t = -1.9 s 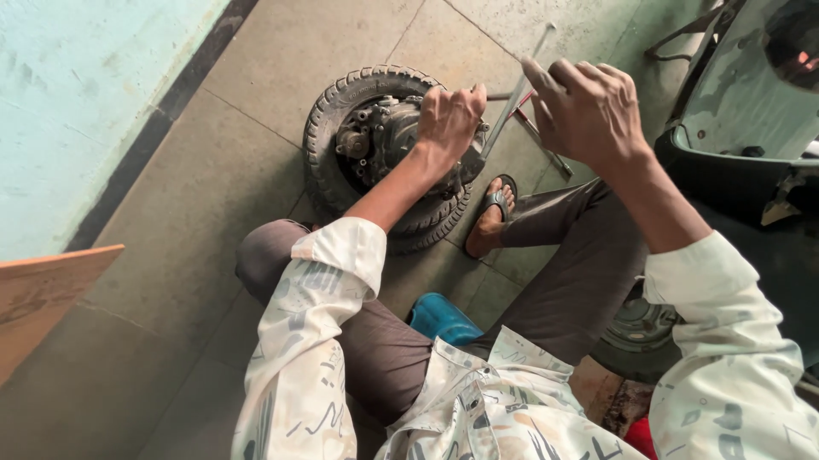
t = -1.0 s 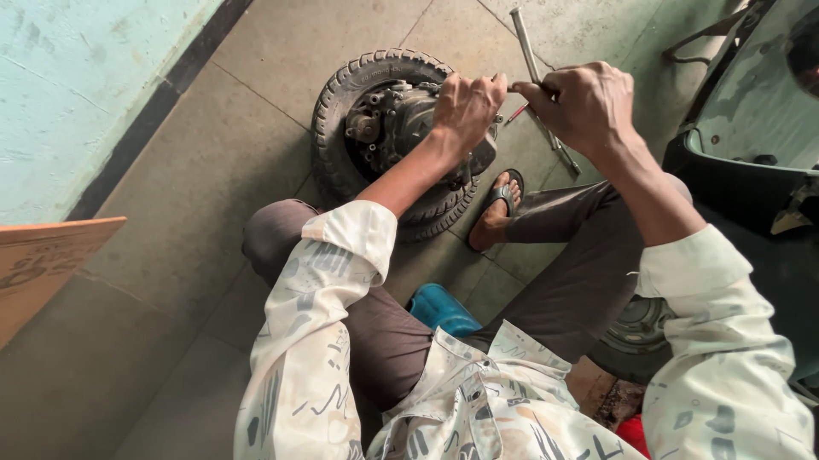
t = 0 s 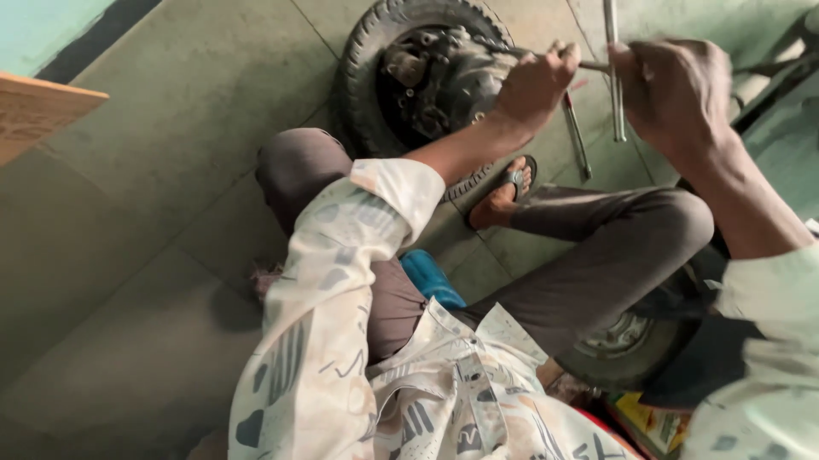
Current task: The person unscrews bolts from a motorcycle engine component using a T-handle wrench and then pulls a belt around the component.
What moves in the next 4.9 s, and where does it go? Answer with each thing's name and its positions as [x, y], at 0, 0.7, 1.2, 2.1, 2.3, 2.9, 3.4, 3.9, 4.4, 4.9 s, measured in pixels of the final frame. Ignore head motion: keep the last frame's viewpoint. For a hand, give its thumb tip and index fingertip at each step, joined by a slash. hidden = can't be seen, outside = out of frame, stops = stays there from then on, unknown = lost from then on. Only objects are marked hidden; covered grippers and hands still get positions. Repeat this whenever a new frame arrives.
metal T-handle wrench: [607, 68] [582, 76] [589, 74] [572, 81] [586, 68] [552, 63] [571, 36] [565, 67] [577, 42] [569, 43]
left hand: [567, 62]/[567, 41] [568, 64]/[565, 71] [561, 77]/[575, 53] [550, 76]/[561, 68] [553, 67]/[571, 47] [554, 75]/[546, 64] [553, 62]/[553, 57] [535, 68]/[531, 61] [540, 47]/[528, 39] [527, 40]/[526, 36]
right hand: [623, 55]/[638, 52] [574, 80]/[595, 74] [607, 84]/[587, 71] [573, 81]/[572, 85] [591, 79]/[580, 70] [590, 77]/[553, 72] [557, 66]/[558, 42] [594, 70]/[568, 52] [607, 44]/[641, 46] [622, 29]/[651, 37]

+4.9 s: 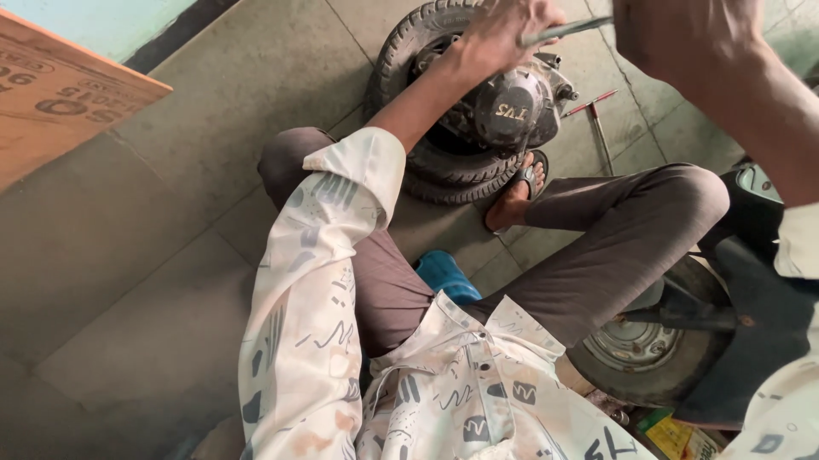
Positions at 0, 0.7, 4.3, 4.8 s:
metal T-handle wrench: [578, 27] [585, 46] hidden hidden
left hand: [542, 30]/[542, 27] [561, 46]/[552, 27] unknown
right hand: [620, 3]/[653, 10] [617, 46]/[665, 37] unknown

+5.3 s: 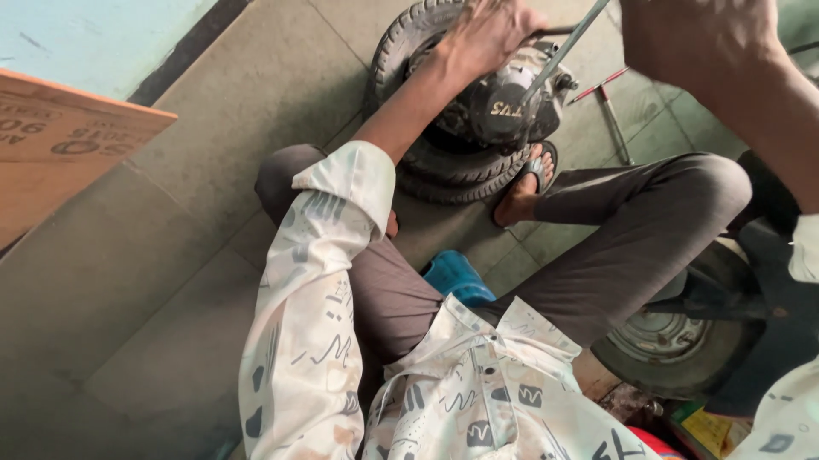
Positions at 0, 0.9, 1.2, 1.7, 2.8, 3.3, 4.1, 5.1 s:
metal T-handle wrench: [576, 32] [562, 40] [559, 31] [555, 33] [556, 25] [553, 38] [562, 15] [551, 35]
left hand: [536, 12]/[520, 10] [519, 31]/[530, 32] [528, 25]/[519, 32] [526, 29]/[527, 30] [517, 39]/[516, 37] [526, 46]/[517, 43] [533, 45]/[538, 33] [527, 46]/[530, 37]
right hand: outside [589, 17]/[612, 16] [579, 17]/[610, 38] [561, 21]/[578, 34] [563, 15]/outside [563, 45]/[574, 40] [552, 26]/[587, 30] [577, 5]/[603, 16]

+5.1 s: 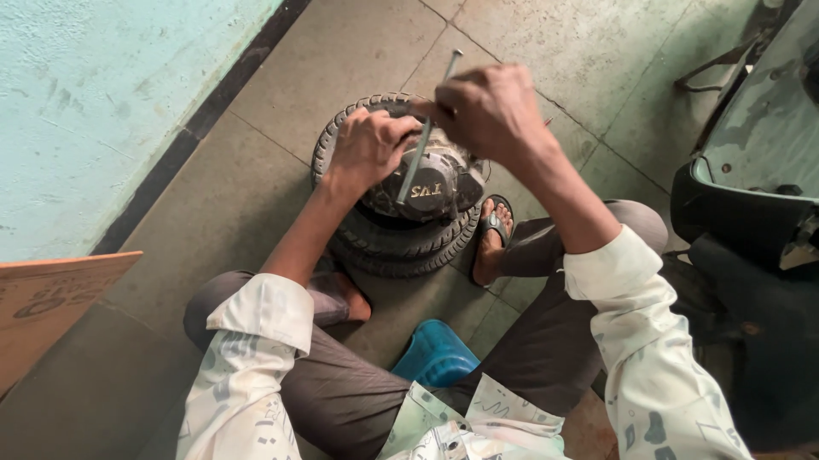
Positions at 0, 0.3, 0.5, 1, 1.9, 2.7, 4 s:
metal T-handle wrench: [426, 128] [427, 132] [423, 121] [426, 120] [425, 138] [426, 144] [434, 136]
right hand: [428, 106]/[456, 107] [426, 136]/[448, 118] [422, 135]/[438, 129] [414, 127]/[440, 121] [422, 121]/[404, 91] [435, 147]/[452, 136] [436, 152]/[452, 127]

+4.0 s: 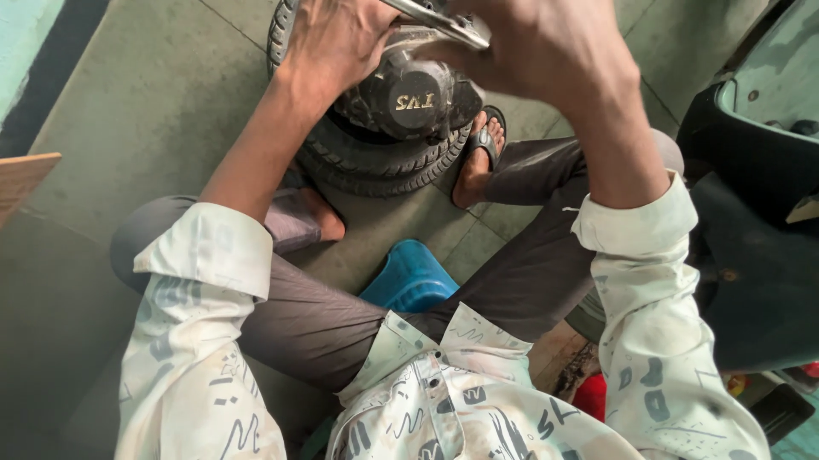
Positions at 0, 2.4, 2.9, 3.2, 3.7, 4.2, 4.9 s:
metal T-handle wrench: [429, 19] hidden outside outside outside [388, 6] [395, 13]

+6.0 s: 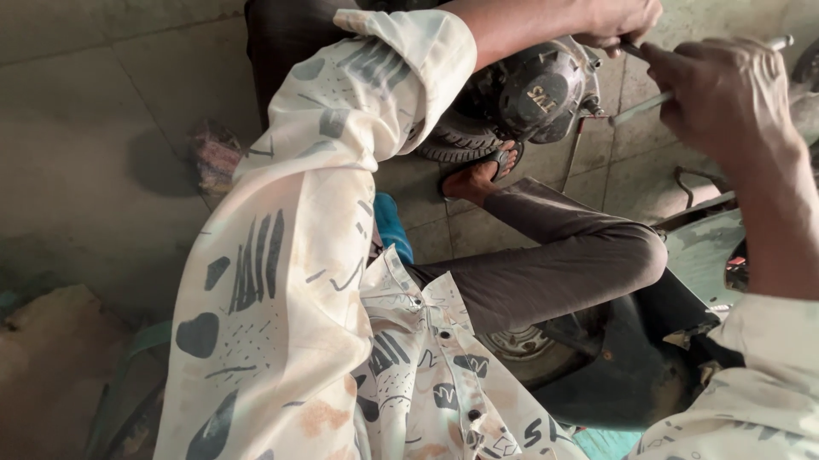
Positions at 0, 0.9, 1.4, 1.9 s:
metal T-handle wrench: [633, 50] [622, 56] [696, 46] [647, 62]
left hand: [653, 40]/[658, 43] [663, 61]/[663, 54] [641, 67]/[639, 59] [596, 60]/[608, 37]
right hand: [675, 82]/[648, 57] [650, 85]/[637, 62] [671, 67]/[668, 68] [658, 64]/[706, 22]

